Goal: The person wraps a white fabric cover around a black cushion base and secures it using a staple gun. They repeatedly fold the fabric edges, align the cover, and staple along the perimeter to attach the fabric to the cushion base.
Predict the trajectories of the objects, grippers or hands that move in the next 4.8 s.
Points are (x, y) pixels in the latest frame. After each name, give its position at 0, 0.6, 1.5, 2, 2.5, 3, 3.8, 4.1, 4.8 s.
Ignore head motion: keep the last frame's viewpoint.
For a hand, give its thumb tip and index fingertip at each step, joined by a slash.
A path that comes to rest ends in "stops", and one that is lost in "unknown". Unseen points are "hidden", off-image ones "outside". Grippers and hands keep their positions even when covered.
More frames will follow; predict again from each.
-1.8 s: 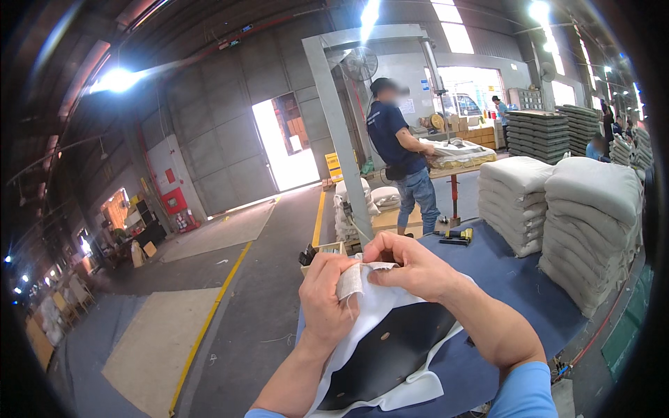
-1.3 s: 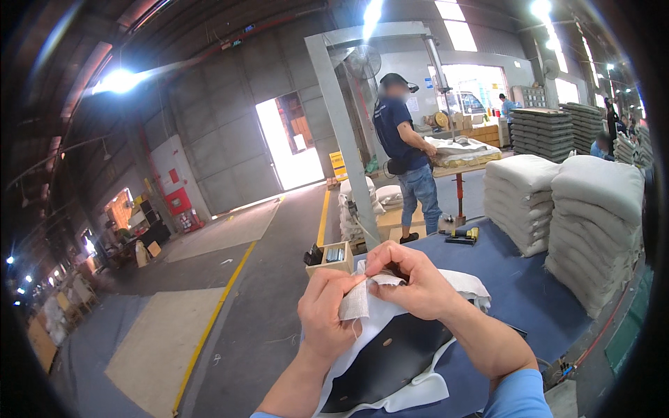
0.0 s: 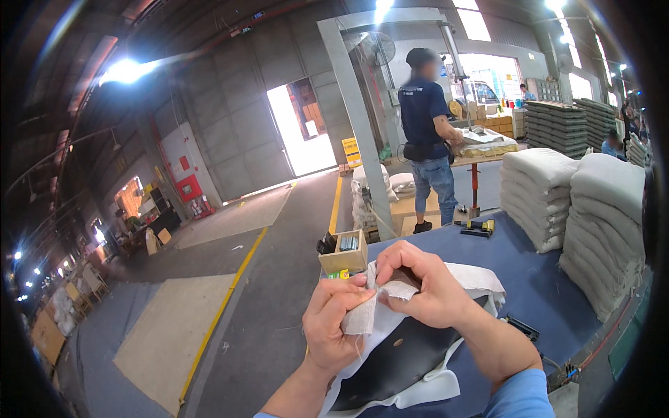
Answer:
black cushion base with white fabric cover: (406, 340) (405, 335) (409, 335) (402, 334) (400, 333) (395, 336) (396, 341) (392, 341) (392, 346)
left hand: (379, 311)/(369, 296) (368, 294)/(365, 285) (376, 312)/(368, 297) (376, 320)/(369, 307) (372, 323)/(365, 309) (363, 327)/(360, 313) (361, 326)/(359, 301) (370, 335)/(354, 306) (368, 342)/(360, 322)
right hand: (384, 300)/(383, 281) (381, 285)/(381, 271) (388, 301)/(386, 292) (387, 301)/(385, 299) (382, 301)/(377, 299) (383, 301)/(369, 304) (398, 307)/(374, 295) (377, 309)/(366, 299) (389, 311)/(370, 313)

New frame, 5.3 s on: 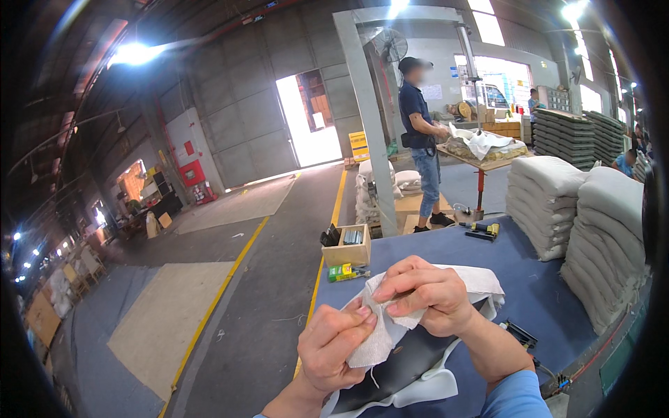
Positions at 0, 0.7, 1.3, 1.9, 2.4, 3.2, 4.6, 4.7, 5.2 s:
left hand: (376, 338)/(373, 320) (378, 356)/(365, 334) (380, 350)/(372, 327) (365, 312)/(378, 285) (366, 299)/(376, 282) (380, 300)/(380, 294) (396, 327)/(389, 287) (396, 327)/(388, 287) (402, 327)/(393, 290)
right hand: (395, 317)/(392, 314) (387, 318)/(387, 318) (393, 322)/(393, 326) (399, 317)/(400, 322) (396, 320)/(399, 324) (406, 313)/(402, 300) (405, 310)/(399, 307) (405, 311)/(399, 309) (408, 326)/(404, 320)

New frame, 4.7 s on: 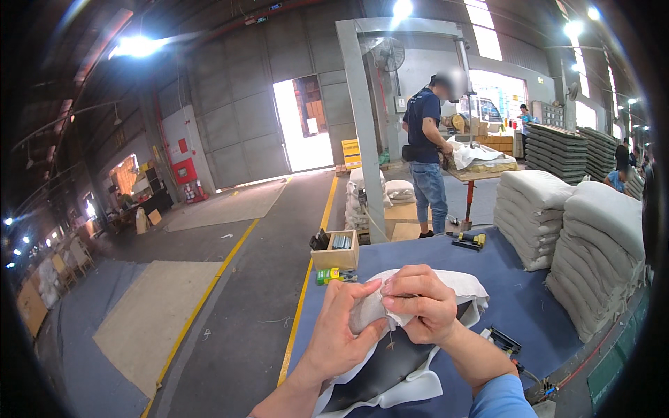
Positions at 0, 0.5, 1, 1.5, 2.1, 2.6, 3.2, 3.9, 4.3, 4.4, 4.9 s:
black cushion base with white fabric cover: (392, 342) (397, 345) (400, 348) (404, 334) (407, 343) (412, 358) stops
silver pneumatic staple gun: (501, 344) (501, 344) (501, 344) (501, 343) (510, 340) (484, 369) (477, 371) (481, 375) stops
left hand: (383, 323)/(376, 284) (389, 323)/(381, 287) (392, 316)/(382, 290) (343, 294)/(334, 283) (393, 321)/(387, 299) (417, 332)/(416, 307) (416, 339)/(419, 309) (418, 341)/(425, 310) stops
right hand: (392, 308)/(387, 304) (395, 322)/(391, 314) (392, 324)/(393, 318) (479, 346)/(484, 335) (501, 340)/(509, 323) (454, 398)/(483, 327) (445, 398)/(474, 333) (446, 394)/(482, 338) (444, 395)/(482, 335) stops

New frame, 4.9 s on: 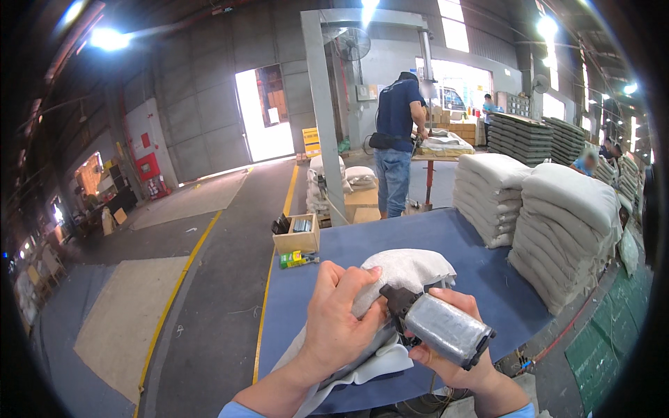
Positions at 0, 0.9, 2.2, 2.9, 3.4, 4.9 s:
black cushion base with white fabric cover: (374, 319) (308, 336) (310, 337) (314, 327) (278, 332) (263, 333)
silver pneumatic staple gun: (438, 325) (457, 337) (450, 344) (450, 344) (436, 333) (446, 344)
left hand: (378, 303)/(375, 272) (217, 351)/(206, 321) (237, 340)/(239, 296) (251, 303)/(249, 278) (265, 304)/(251, 278) (213, 326)/(197, 306)
right hand: (406, 356)/(431, 296) (447, 339)/(444, 316) (305, 315)/(300, 338) (392, 337)/(391, 327) (433, 342)/(438, 329) (434, 347)/(431, 324)

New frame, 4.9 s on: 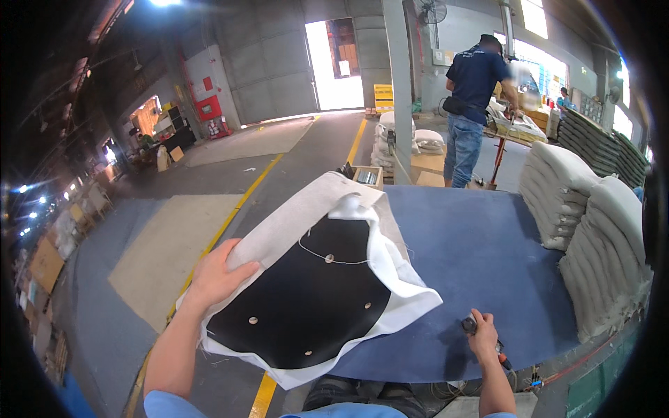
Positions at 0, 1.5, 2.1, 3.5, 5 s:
black cushion base with white fabric cover: (308, 282) (351, 308) (344, 318) (344, 315) (354, 315)
left hand: (256, 266)/(242, 243) (295, 311)/(293, 309) (278, 301)/(279, 304) (282, 277)/(287, 281) (277, 309)/(278, 314)
right hand: (469, 334)/(472, 309) (432, 289)/(440, 271) (326, 386)/(307, 362) (377, 299)/(378, 277) (331, 358)/(317, 336)

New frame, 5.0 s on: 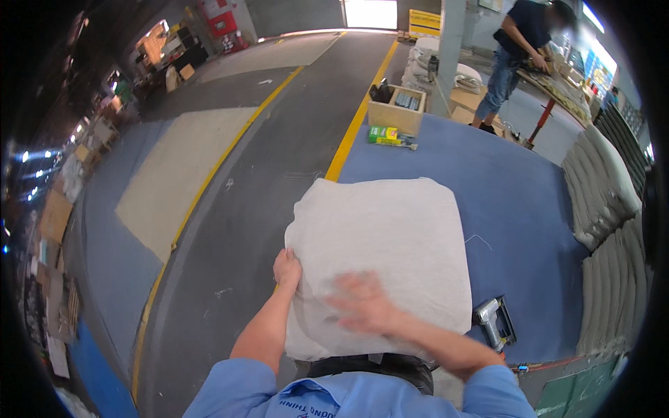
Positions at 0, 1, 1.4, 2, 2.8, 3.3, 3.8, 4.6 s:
left hand: (289, 248)/(289, 252) (306, 262)/(312, 263) (302, 253)/(304, 256) (309, 251)/(318, 255) (301, 250)/(306, 255) (293, 249)/(300, 252) (301, 258)/(302, 264) (308, 260)/(315, 269)
right hand: (347, 319)/(334, 293) (302, 262)/(311, 242) (354, 241)/(349, 214) (332, 335)/(333, 288) (372, 298)/(387, 255) (299, 285)/(303, 250) (298, 284)/(301, 249) (326, 240)/(337, 206)

